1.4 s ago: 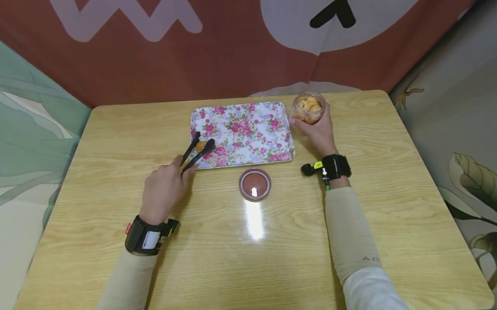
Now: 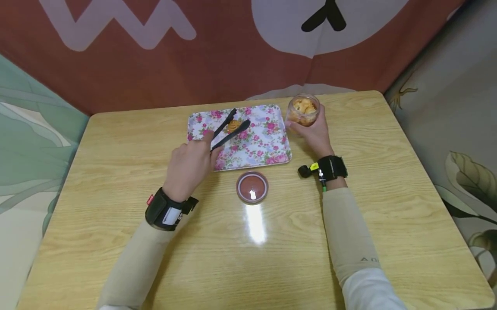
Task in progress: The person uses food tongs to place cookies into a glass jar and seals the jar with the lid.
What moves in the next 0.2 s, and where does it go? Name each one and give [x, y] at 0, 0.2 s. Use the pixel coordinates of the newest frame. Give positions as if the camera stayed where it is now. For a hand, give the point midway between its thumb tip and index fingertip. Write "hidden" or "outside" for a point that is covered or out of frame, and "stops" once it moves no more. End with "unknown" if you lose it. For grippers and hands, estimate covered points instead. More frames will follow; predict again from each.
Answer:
black-tipped metal tongs: [217, 140] [229, 135]
golden swirl cookie: [234, 127] [247, 119]
left hand: [219, 143] [228, 138]

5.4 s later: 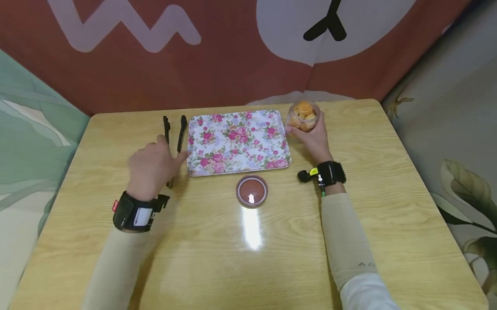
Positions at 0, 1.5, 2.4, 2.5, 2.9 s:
golden swirl cookie: [304, 108] [304, 108] [306, 110] [309, 106] [286, 104]
clear glass jar: [303, 117] [303, 117] [305, 118] [308, 116] [288, 116]
round red-brown jar lid: [252, 191] [258, 191] [254, 178] [252, 179] [251, 155]
left hand: [182, 153] [269, 193] [257, 187] [257, 185] [262, 157]
right hand: [302, 117] [302, 117] [304, 117] [306, 114] [287, 114]

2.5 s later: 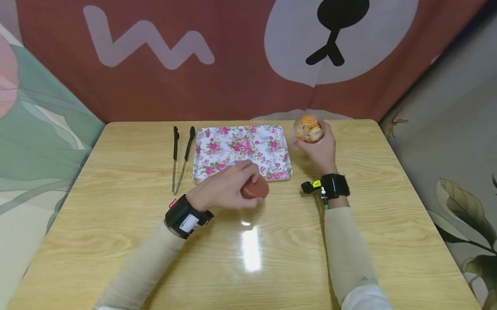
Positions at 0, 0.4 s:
golden swirl cookie: [309, 121] [288, 119]
clear glass jar: [308, 130] [289, 129]
round red-brown jar lid: [254, 187] [254, 163]
left hand: [259, 191] [264, 164]
right hand: [306, 129] [289, 128]

